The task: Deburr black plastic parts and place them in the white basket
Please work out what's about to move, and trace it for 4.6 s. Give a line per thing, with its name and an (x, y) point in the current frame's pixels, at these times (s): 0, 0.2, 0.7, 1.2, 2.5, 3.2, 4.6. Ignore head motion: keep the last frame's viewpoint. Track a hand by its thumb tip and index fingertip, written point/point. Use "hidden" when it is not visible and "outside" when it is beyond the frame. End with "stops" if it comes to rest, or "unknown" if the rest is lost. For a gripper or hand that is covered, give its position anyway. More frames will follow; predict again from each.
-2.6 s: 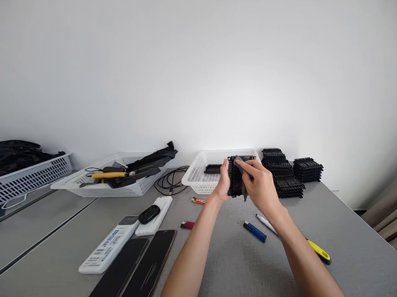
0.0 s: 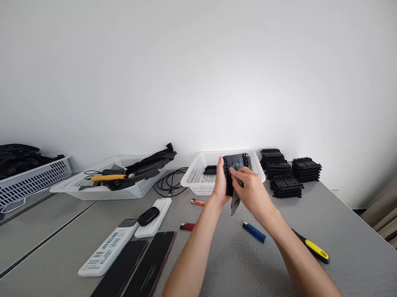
black plastic part: (238, 172) (234, 171) (227, 170) (227, 171) (229, 171) (232, 169) (228, 175)
gray cloth: (236, 196) (236, 202) (231, 207) (242, 208) (240, 216) (232, 207) (245, 165)
left hand: (221, 156)/(240, 162) (215, 156)/(235, 159) (209, 154)/(231, 157) (213, 155)/(234, 159) (212, 155)/(232, 156) (223, 157)/(233, 150) (233, 164)/(228, 157)
right hand: (234, 176)/(225, 171) (230, 183)/(223, 184) (227, 185)/(219, 181) (239, 188)/(234, 193) (234, 193)/(224, 199) (231, 184)/(220, 174) (249, 167)/(239, 161)

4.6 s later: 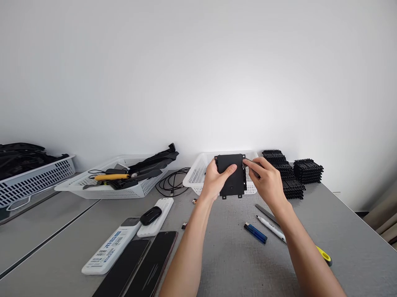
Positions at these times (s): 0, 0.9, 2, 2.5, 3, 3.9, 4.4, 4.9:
black plastic part: (231, 175) (231, 174) (240, 177) (234, 172) (247, 181) (229, 158) (247, 165) (243, 176)
gray cloth: (247, 166) (256, 167) (253, 168) (232, 190) (254, 163) (254, 180) (268, 160) (261, 166)
left hand: (236, 165)/(231, 158) (228, 158)/(228, 157) (232, 160)/(236, 164) (217, 156)/(229, 158) (228, 162)/(243, 160) (225, 159)/(219, 159) (243, 174)/(239, 159) (249, 174)/(245, 166)
right hand: (252, 168)/(242, 161) (258, 162)/(253, 151) (255, 164)/(249, 156) (242, 189)/(228, 190) (255, 165)/(248, 158) (252, 168)/(252, 163) (268, 157)/(269, 153) (261, 160)/(257, 153)

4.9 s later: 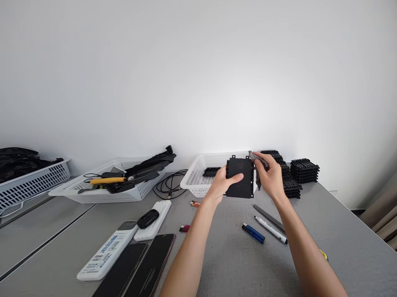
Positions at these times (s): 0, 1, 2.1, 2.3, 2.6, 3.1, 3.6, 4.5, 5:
black plastic part: (239, 177) (226, 171) (238, 170) (235, 163) (230, 163) (220, 164) (231, 165) (238, 168) (237, 168)
gray cloth: (257, 167) (245, 176) (257, 177) (255, 176) (252, 172) (248, 172) (243, 205) (242, 180) (240, 183)
left hand: (245, 175)/(242, 167) (233, 166)/(228, 161) (226, 176)/(232, 178) (230, 172)/(223, 158) (212, 158)/(230, 154) (204, 156)/(223, 154) (217, 159)/(234, 160) (225, 163)/(238, 162) (223, 162)/(236, 159)
right hand: (257, 161)/(253, 154) (248, 177)/(236, 172) (250, 164)/(247, 161) (251, 165)/(251, 158) (247, 166)/(247, 160) (244, 172)/(238, 167) (235, 185)/(228, 186) (237, 176)/(229, 173) (241, 177)/(234, 178)

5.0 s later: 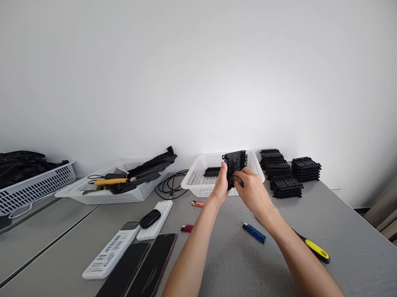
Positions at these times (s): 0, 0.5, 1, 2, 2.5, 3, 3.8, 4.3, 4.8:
black plastic part: (236, 167) (233, 167) (228, 167) (225, 166) (224, 167) (228, 169) stops
gray cloth: (239, 182) (234, 182) (249, 177) (240, 255) stops
white marker pen: (267, 228) (267, 228) (267, 228) (267, 228) (263, 235) (264, 158) (235, 174) (233, 175) (239, 185)
left hand: (222, 162)/(235, 159) (216, 159)/(234, 158) (212, 157)/(232, 158) (207, 155)/(222, 154) (206, 155)/(222, 154) (212, 156)/(231, 157) (213, 157)/(234, 155) (215, 158)/(236, 154) (213, 157)/(234, 157)
right hand: (240, 177)/(233, 178) (231, 179)/(224, 174) (247, 169)/(241, 165) (274, 222)/(267, 218) (265, 224)/(262, 222) (260, 159)/(260, 148) (233, 176)/(236, 182) (235, 176)/(239, 185) (239, 177)/(242, 177)

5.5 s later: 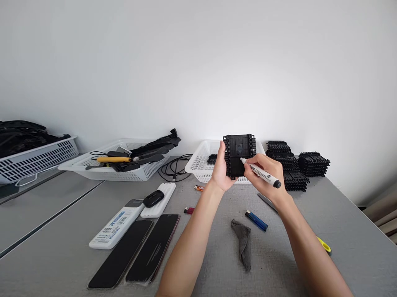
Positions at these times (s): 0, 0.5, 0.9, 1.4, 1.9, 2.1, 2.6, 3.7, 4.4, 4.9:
black plastic part: (240, 156) (243, 157) (246, 159) (247, 160) (239, 156) (252, 164) (244, 159) (240, 140) (235, 158) (238, 159)
white marker pen: (261, 173) (269, 164) (267, 162) (265, 162) (283, 178) (276, 207) (273, 221) (279, 221) stops
left hand: (223, 140)/(246, 146) (227, 142)/(248, 145) (230, 143)/(252, 144) (231, 144)/(252, 145) (222, 144)/(238, 143) (233, 150)/(250, 153) (227, 147)/(245, 147) (233, 143)/(231, 143) (232, 157)/(231, 156) (221, 147)/(220, 146)
right hand: (247, 166)/(248, 170) (256, 157)/(256, 152) (258, 158)/(254, 147) (258, 159)/(254, 146) (268, 188)/(278, 167) (277, 215)/(266, 202) (279, 228)/(263, 210) unknown

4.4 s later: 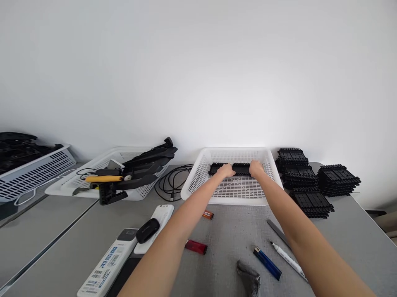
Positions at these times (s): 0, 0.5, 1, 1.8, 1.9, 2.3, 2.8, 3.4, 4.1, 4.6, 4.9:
black plastic part: (310, 200) (310, 200) (309, 203) (265, 226) (256, 223) (251, 216) (257, 223) (263, 232) (270, 240) (273, 242) (274, 242)
blue lighter: (267, 263) (267, 263) (267, 263) (267, 263) (267, 263) (267, 263) (270, 271) (258, 278) (262, 273) stops
left hand: (238, 168)/(236, 165) (224, 167)/(224, 162) (230, 239)/(230, 222) (254, 245)/(255, 221) (246, 238)/(247, 215) (241, 235)/(242, 210) unknown
right hand: (245, 169)/(248, 167) (278, 170)/(273, 166) (325, 212)/(310, 204) (272, 250)/(260, 237) (274, 245)/(274, 231) (267, 253)/(266, 247) (261, 268)/(265, 271) (257, 260)/(254, 278) (260, 258)/(262, 272) stops

